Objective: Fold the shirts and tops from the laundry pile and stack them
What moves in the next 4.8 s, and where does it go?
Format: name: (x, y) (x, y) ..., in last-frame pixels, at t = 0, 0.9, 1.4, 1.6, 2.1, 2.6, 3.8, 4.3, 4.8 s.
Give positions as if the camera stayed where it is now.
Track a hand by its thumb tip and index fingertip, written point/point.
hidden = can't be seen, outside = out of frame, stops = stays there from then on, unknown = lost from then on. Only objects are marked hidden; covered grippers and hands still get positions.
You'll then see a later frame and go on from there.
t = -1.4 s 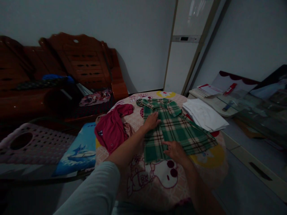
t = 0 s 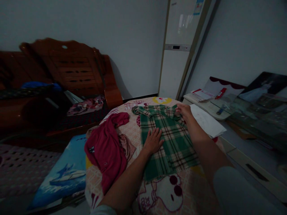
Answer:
green plaid shirt: (170, 136) (170, 135) (170, 136) (170, 137) (170, 138) (171, 138) (162, 135) stops
left hand: (164, 140)/(162, 131) (165, 137)/(165, 128) (177, 123)/(175, 119) (174, 120)/(175, 116) (172, 120)/(176, 116) (173, 111)/(172, 107) (150, 120)/(152, 116) (155, 120)/(156, 116) (152, 118)/(152, 114)
right hand: (176, 105)/(176, 105) (191, 133)/(189, 133) (198, 138)/(198, 138) (200, 138)/(199, 139) (209, 144)/(208, 142) (206, 142)/(204, 142) (172, 152)/(174, 157) (172, 161)/(169, 158) (168, 161)/(169, 162)

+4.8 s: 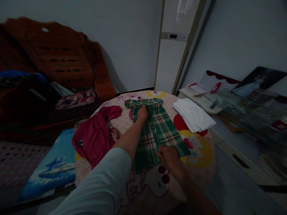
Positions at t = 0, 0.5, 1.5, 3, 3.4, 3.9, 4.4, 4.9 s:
left hand: (145, 112)/(145, 108) (147, 111)/(148, 106) (160, 109)/(162, 109) (165, 121)/(166, 114) (161, 159)/(163, 143) (151, 163)/(160, 155) (154, 157)/(161, 150) (152, 160)/(162, 153)
right hand: (158, 153)/(159, 154) (162, 152)/(162, 155) (183, 145)/(184, 146) (171, 146)/(169, 138) (181, 158)/(172, 149) (183, 154)/(174, 148) (167, 162)/(166, 151) (183, 151)/(177, 149)

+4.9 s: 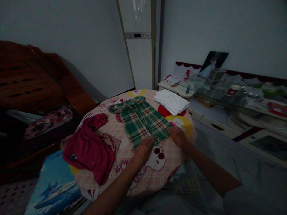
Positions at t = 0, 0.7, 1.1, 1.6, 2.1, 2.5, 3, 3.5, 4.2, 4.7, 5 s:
green plaid shirt: (141, 119) (137, 114) (135, 114) (137, 117) (142, 133) (146, 134) (146, 132) stops
left hand: (148, 149)/(154, 140) (129, 120)/(135, 115) (138, 135)/(140, 128) (131, 139)/(138, 133) unknown
right hand: (170, 133)/(166, 133) (153, 108)/(151, 108) (156, 121)/(152, 121) (158, 126)/(157, 127) (163, 138)/(165, 142) (152, 111)/(151, 114) (151, 107)/(149, 108) (150, 106)/(149, 107) (146, 108)/(146, 108) (146, 110)/(144, 111) (146, 109)/(145, 108)

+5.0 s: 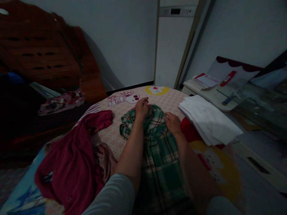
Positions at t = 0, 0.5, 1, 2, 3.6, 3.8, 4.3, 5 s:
green plaid shirt: (157, 150) (154, 152) (154, 153) (156, 153) (157, 153) (157, 153) (157, 155) (155, 157)
left hand: (146, 103)/(149, 98) (133, 101)/(135, 96) (132, 115)/(133, 110) (129, 112)/(127, 111) (121, 112)/(123, 108) (122, 114)/(129, 111) (122, 113)/(123, 111) (121, 127)/(122, 126)
right hand: (165, 118)/(164, 116) (170, 115)/(168, 116) (165, 115)/(165, 111) (189, 109)/(187, 109) (165, 102)/(165, 102) (165, 104)/(165, 103) (150, 122)/(147, 120) (143, 139)/(143, 139)

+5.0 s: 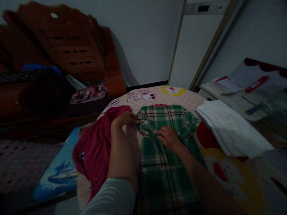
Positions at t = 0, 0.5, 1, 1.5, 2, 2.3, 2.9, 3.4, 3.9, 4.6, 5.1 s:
left hand: (138, 122)/(138, 122) (142, 112)/(142, 110) (148, 104)/(150, 99) (138, 111)/(137, 115) (139, 111)/(138, 117) (140, 109)/(138, 114) (144, 110)/(142, 106) (138, 112)/(140, 109) (157, 117)/(159, 116) (157, 116)/(157, 114) (170, 113)/(171, 112)
right hand: (158, 137)/(158, 137) (160, 137)/(159, 136) (161, 131)/(163, 134) (168, 121)/(166, 123) (163, 116)/(162, 115) (159, 114)/(158, 115) (167, 115)/(167, 115) (167, 114)/(166, 112) (165, 143)/(165, 141) (173, 139)/(174, 143) (197, 121)/(196, 119)

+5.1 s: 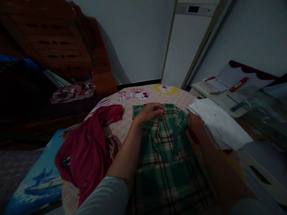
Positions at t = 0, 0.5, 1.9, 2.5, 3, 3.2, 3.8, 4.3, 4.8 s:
left hand: (163, 112)/(164, 111) (170, 117)/(169, 108) (157, 115)/(156, 111) (155, 116)/(154, 111) (154, 113)/(155, 110) (150, 119)/(152, 114) (150, 169)/(150, 161) (153, 170)/(155, 164) (157, 173)/(157, 166)
right hand: (189, 119)/(187, 117) (171, 107)/(169, 106) (173, 106)/(172, 104) (167, 135)/(165, 138) unknown

